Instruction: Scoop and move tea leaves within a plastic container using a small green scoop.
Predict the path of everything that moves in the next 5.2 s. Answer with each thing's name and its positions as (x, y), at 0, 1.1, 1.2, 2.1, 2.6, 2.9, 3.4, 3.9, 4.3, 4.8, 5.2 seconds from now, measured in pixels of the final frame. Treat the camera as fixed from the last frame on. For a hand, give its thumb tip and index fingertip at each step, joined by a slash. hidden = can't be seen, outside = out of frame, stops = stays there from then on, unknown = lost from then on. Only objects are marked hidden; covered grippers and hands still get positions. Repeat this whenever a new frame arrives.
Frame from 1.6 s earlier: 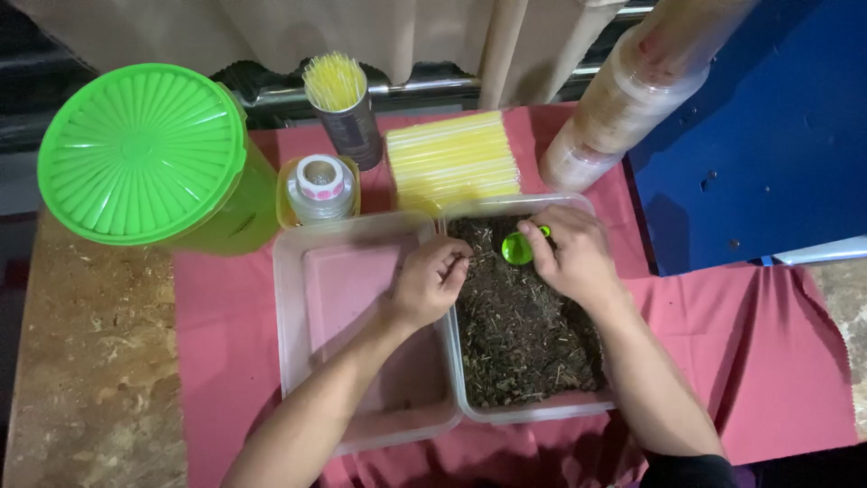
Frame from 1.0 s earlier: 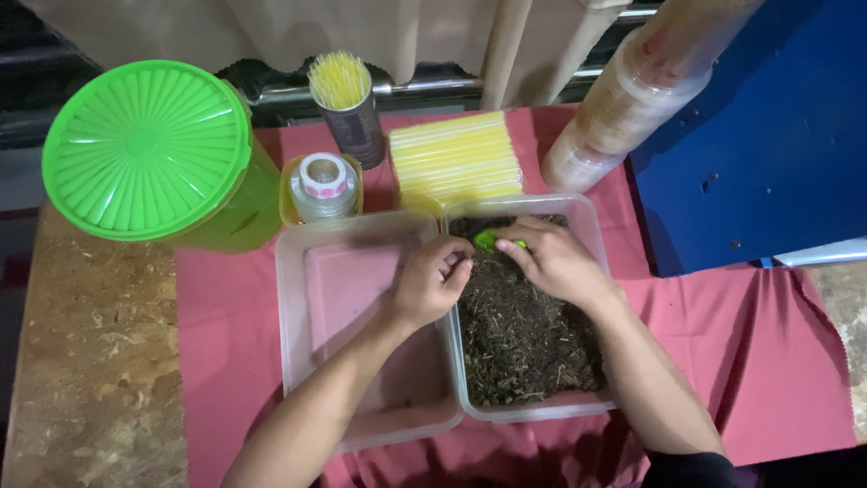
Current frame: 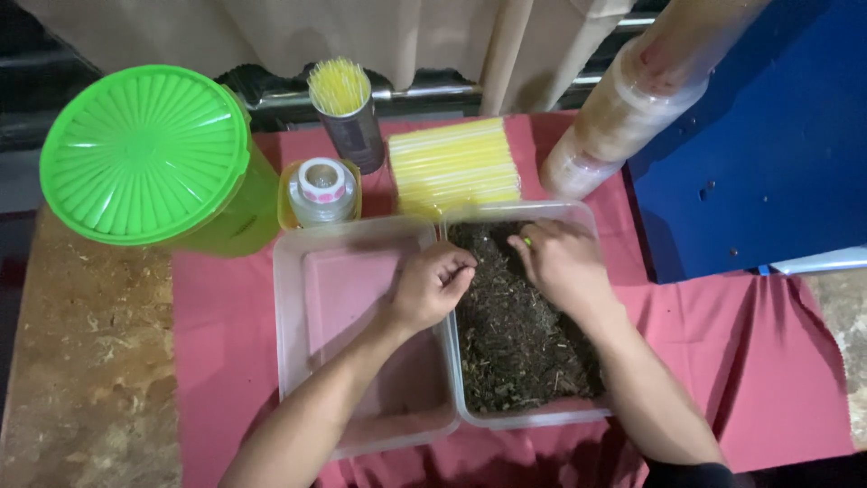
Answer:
small green plastic scoop: (526, 243) (509, 255) (509, 258) (514, 262) (516, 269) (506, 269) (506, 271) (507, 267) (508, 262) (502, 265) (507, 270)
left hand: (472, 269)/(476, 262) (460, 261)/(475, 262) (457, 258)/(475, 260) (466, 262)/(477, 258) (473, 272)/(481, 265) (468, 273)/(481, 271) (480, 287)/(485, 278) (484, 291)/(488, 288) (486, 276)/(481, 279) (485, 282)/(487, 274) (476, 270)/(478, 237)
right hand: (513, 239)/(525, 245) (507, 240)/(511, 246) (507, 242)/(511, 247) (526, 244)/(525, 259) (520, 241)/(526, 257) (510, 240)/(514, 258) (510, 234)/(510, 253) (517, 229)/(516, 250) (517, 236)/(515, 249) (509, 249)/(507, 256) (507, 248)/(509, 259)

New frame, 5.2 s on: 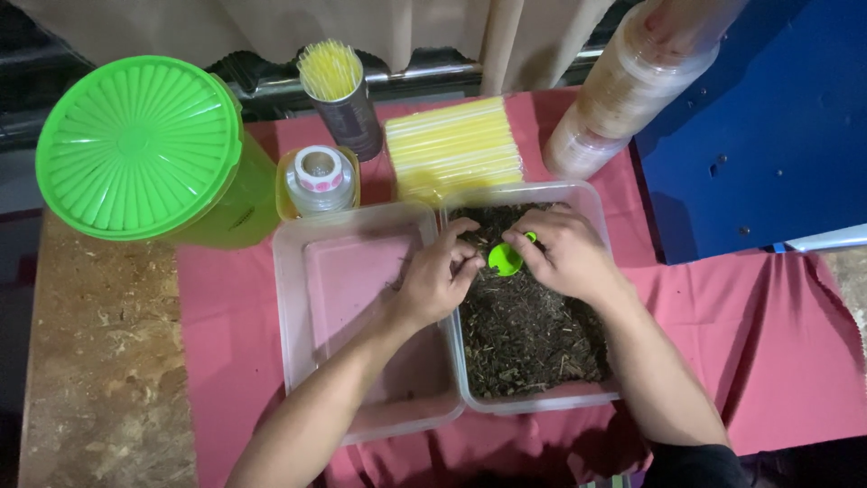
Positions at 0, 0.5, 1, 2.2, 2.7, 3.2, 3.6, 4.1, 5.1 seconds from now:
small green plastic scoop: (508, 255) (514, 253) (513, 253) (470, 248) (430, 264) (445, 259) (496, 249) (496, 254) (508, 256)
left hand: (478, 256)/(479, 221) (500, 279)/(501, 266) (485, 269)/(491, 264) (433, 236)/(431, 236) (414, 230)/(425, 227) (394, 260)/(395, 258) (414, 297)/(408, 276) (459, 266)/(462, 253) (467, 265)/(470, 258)
right hand: (508, 233)/(510, 243) (522, 217)/(521, 234) (526, 213)/(521, 233) (499, 208)/(487, 230) (453, 214)/(446, 244) (474, 214)/(462, 239) (514, 223)/(518, 241) (504, 242)/(503, 238) (528, 217)/(516, 239)

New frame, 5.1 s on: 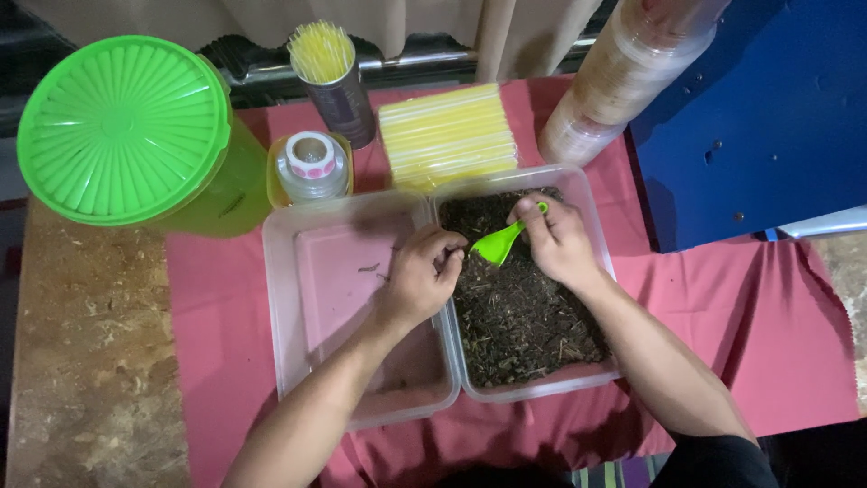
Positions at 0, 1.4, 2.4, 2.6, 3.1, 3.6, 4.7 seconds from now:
small green plastic scoop: (503, 240) (508, 213) (491, 246) (488, 248) (491, 243) (486, 250) (494, 241)
left hand: (461, 250)/(464, 242) (462, 246)/(462, 250) (439, 227)/(446, 236) (442, 239)/(440, 241) (463, 243)/(471, 256) (444, 228)/(447, 237) (382, 274)/(379, 268)
right hand: (523, 200)/(511, 223) (530, 220)/(520, 211) (505, 225)/(503, 226) (507, 229)/(502, 231) (514, 219)/(509, 230) (507, 226)/(500, 231) (523, 218)/(512, 219)

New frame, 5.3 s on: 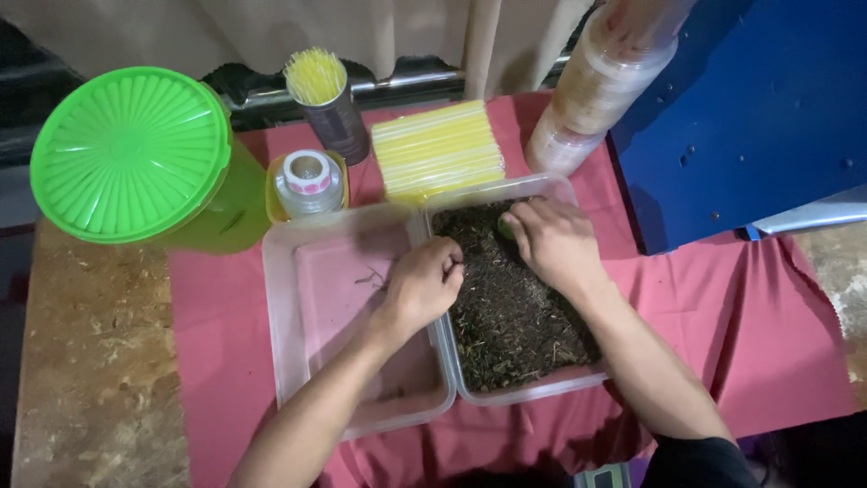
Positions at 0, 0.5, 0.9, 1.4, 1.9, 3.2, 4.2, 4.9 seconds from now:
small green plastic scoop: (505, 226) (513, 222) (520, 218) (520, 212) (526, 201) (524, 238) (502, 235) (514, 246)
left hand: (462, 268)/(459, 262) (456, 270)/(454, 255) (458, 268)/(455, 257) (458, 261)/(454, 256) (456, 260)/(453, 258) (460, 262)/(457, 255) (477, 262)/(481, 261) (481, 282)/(483, 276)
right hand: (510, 216)/(516, 220) (522, 225)/(533, 228) (507, 225)/(516, 239) (528, 204)/(534, 207) (522, 216)/(528, 216) (523, 211)/(522, 232) (514, 224)/(513, 240) (523, 207)/(520, 239)

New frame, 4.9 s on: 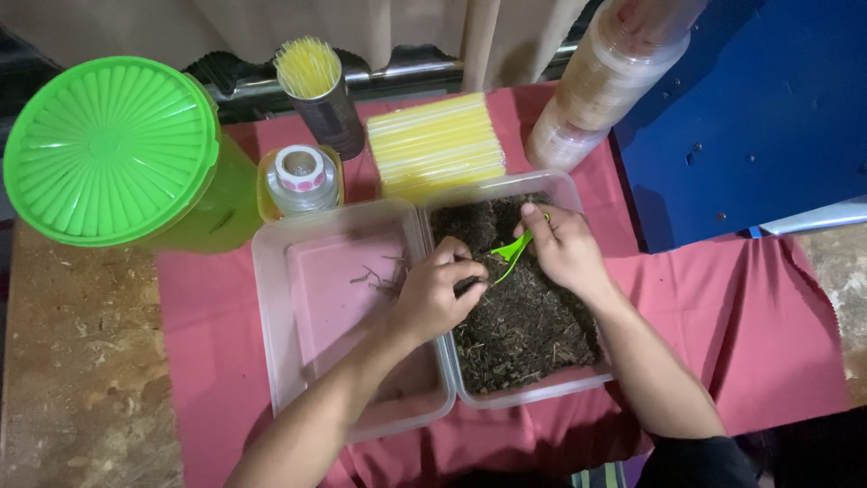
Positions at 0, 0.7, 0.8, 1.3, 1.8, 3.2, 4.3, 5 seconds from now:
small green plastic scoop: (515, 249) (503, 244) (506, 251) (515, 260) (508, 269) (479, 253) (540, 227) (528, 245)
left hand: (481, 286)/(483, 279) (458, 246)/(461, 243) (459, 245)/(460, 243) (464, 250)/(465, 242) (460, 249)/(458, 239) (425, 259)/(424, 250) (469, 296)/(471, 283) (466, 258)/(468, 250)
right hand: (525, 209)/(521, 241) (508, 236)/(502, 237) (512, 237)/(507, 243) (525, 243)/(521, 250) (513, 236)/(513, 249) (487, 235)/(485, 235) (538, 232)/(545, 227) (514, 216)/(528, 228)

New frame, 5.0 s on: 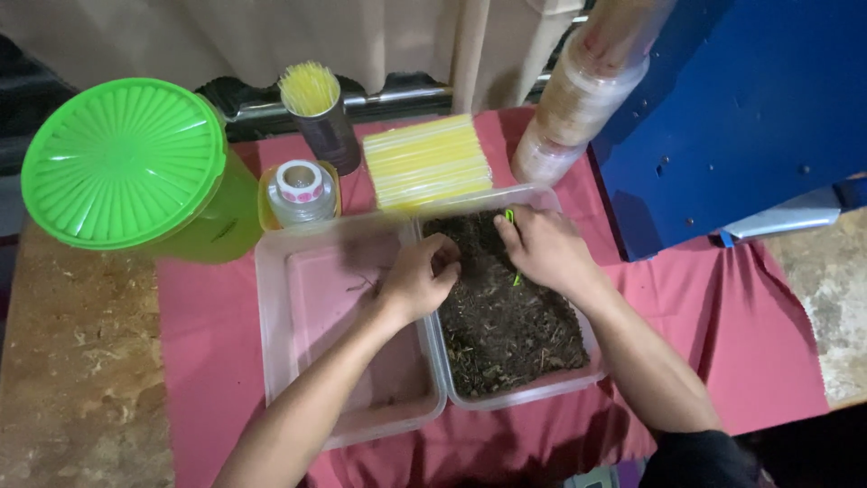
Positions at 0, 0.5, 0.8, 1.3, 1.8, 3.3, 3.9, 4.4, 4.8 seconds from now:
small green plastic scoop: (513, 248) (514, 258) (514, 264) (565, 330) (512, 277) (510, 225) (502, 232) (524, 254) (498, 259)
left hand: (457, 262)/(458, 254) (451, 254)/(455, 253) (444, 254)/(445, 255) (458, 274)/(450, 271) (450, 260)/(448, 261) (450, 264)/(450, 251) (451, 265)/(451, 253) stops
right hand: (500, 221)/(514, 232) (533, 244)/(541, 261) (498, 239)/(510, 253) (544, 268)/(548, 280) (501, 247)/(511, 264) (504, 217)/(505, 231) (500, 212)/(507, 218) (511, 218)/(520, 223) (495, 222)/(502, 238)

